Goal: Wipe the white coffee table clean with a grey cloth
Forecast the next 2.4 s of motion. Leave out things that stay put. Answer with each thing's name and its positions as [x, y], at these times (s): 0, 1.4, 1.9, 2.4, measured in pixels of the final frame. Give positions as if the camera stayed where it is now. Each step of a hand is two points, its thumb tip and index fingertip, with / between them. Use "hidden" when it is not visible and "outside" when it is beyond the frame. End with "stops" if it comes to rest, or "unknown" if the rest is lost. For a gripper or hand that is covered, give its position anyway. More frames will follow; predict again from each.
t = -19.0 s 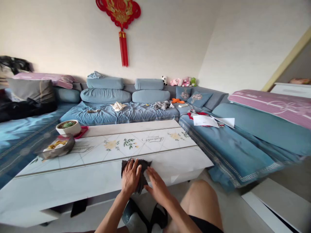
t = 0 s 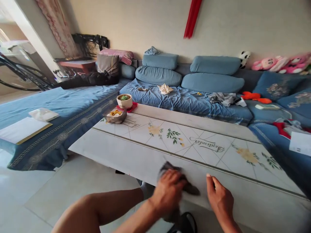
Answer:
grey cleaning cloth: [176, 184] [189, 155] [142, 121] [182, 159]
left hand: [179, 187]/[185, 179] [193, 156]/[196, 152] [147, 118]/[147, 116] [187, 162]/[195, 159]

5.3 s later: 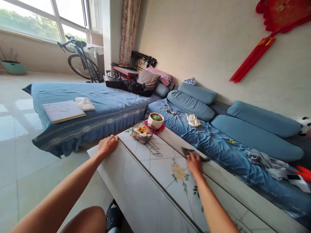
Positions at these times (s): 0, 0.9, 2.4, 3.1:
grey cleaning cloth: hidden [186, 147] [211, 187] [205, 178]

